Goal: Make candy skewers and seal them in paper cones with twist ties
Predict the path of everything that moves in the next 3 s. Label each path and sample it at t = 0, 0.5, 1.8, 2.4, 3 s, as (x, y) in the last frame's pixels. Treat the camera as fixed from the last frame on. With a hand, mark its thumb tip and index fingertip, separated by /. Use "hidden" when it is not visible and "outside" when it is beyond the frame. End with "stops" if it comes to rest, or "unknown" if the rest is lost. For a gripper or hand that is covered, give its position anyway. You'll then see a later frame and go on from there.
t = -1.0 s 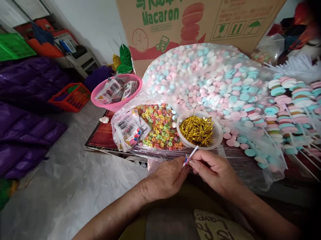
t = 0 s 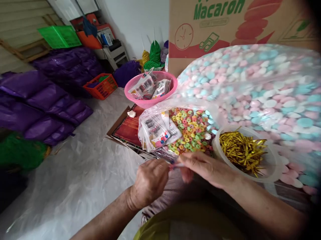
wrapped candy skewer: (174, 166) (178, 174) (259, 188) (249, 188) (248, 192)
gold twist tie: hidden hidden (309, 163) (281, 183) (262, 183)
left hand: (169, 171)/(173, 170) (184, 159)/(181, 165) (286, 168)/(268, 164) (272, 168)/(255, 167) (271, 185)/(259, 182)
right hand: (179, 161)/(186, 180) (253, 143)/(255, 151) outside (303, 188)/(291, 183) (259, 184)/(257, 154)

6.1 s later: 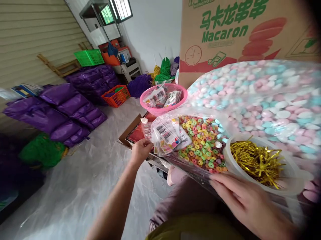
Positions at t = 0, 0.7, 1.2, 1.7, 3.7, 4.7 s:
clear printed candy wrapper: hidden hidden hidden (226, 167) (276, 173) (280, 190)
left hand: (154, 145)/(154, 144) (147, 131)/(149, 134) (151, 141)/(150, 140) (196, 150)/(187, 139) (263, 175)/(262, 170) (270, 192)/(269, 187)
right hand: (215, 181)/(209, 180) (156, 148)/(155, 151) (164, 144)/(163, 147) (225, 161)/(226, 170) unknown

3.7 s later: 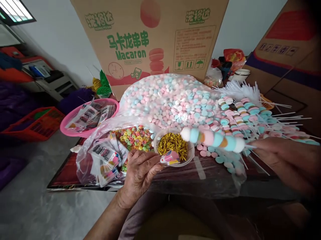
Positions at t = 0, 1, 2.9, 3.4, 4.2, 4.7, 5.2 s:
pastel candy skewer: (213, 139) (207, 169) (186, 181) (175, 175) (161, 206) (164, 202) (152, 197)
clear printed candy wrapper: (167, 159) (167, 171) (177, 183) (173, 179) (161, 206) (164, 202) (152, 197)
left hand: (159, 165)/(162, 160) (161, 177)/(163, 172) (191, 197)/(183, 185) (186, 186)/(181, 160) (170, 185)/(169, 197) (170, 187)/(175, 191) (167, 181)/(166, 192)
right hand: (257, 155)/(245, 148) (260, 169)/(242, 166) unknown

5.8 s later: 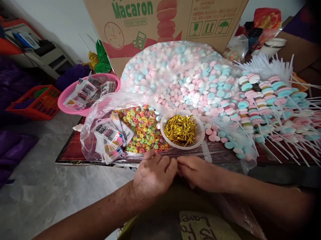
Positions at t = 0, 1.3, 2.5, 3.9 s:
pastel candy skewer: hidden (162, 161) (127, 193) hidden
clear printed candy wrapper: hidden (162, 161) (127, 193) hidden
left hand: (172, 170)/(173, 171) (165, 148)/(169, 157) (71, 162)/(123, 158) (117, 152)/(119, 151)
right hand: (178, 169)/(181, 180) (170, 150)/(168, 126) (133, 168)/(138, 175) unknown

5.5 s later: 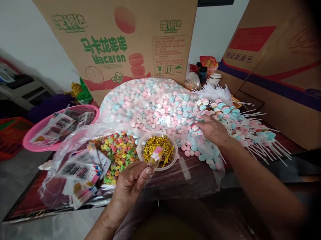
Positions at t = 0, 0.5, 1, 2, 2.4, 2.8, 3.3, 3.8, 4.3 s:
pastel candy skewer: (198, 128) (193, 137) (179, 161) (174, 167) (162, 167) (153, 168) (146, 174) (142, 197) (142, 194)
clear printed candy wrapper: (154, 159) (153, 162) (155, 174) (151, 179) (152, 175) (148, 177) (147, 176) (142, 197) (145, 190)
left hand: (148, 172)/(152, 171) (141, 176)/(146, 167) (141, 180)/(145, 168) (140, 181)/(150, 173) (141, 177)/(151, 170) (158, 192)/(161, 173) (160, 183)/(160, 175) (144, 180)/(151, 184) (146, 179)/(153, 179)

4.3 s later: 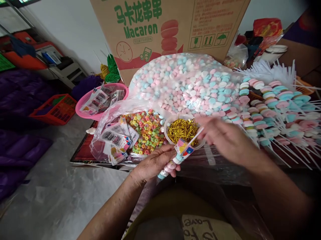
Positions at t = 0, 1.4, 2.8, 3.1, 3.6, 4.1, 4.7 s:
pastel candy skewer: (172, 165) hidden (163, 157) (160, 159) (158, 159) (163, 150) (162, 150)
clear printed candy wrapper: (175, 162) hidden (163, 157) (160, 159) (158, 159) (163, 150) (162, 150)
gold twist tie: hidden hidden hidden hidden hidden (168, 124) (164, 135)
left hand: (177, 152)/(181, 155) (179, 187)/(175, 188) (168, 143)/(168, 146) (164, 143)/(163, 147) (161, 141)/(162, 146) (168, 133)/(166, 136) (163, 137)/(166, 143)
right hand: (203, 126)/(199, 131) (183, 185)/(185, 191) (186, 130)/(181, 131) (184, 130)/(181, 134) (179, 130)/(181, 133) (172, 130)/(172, 133) (167, 138)/(170, 143)

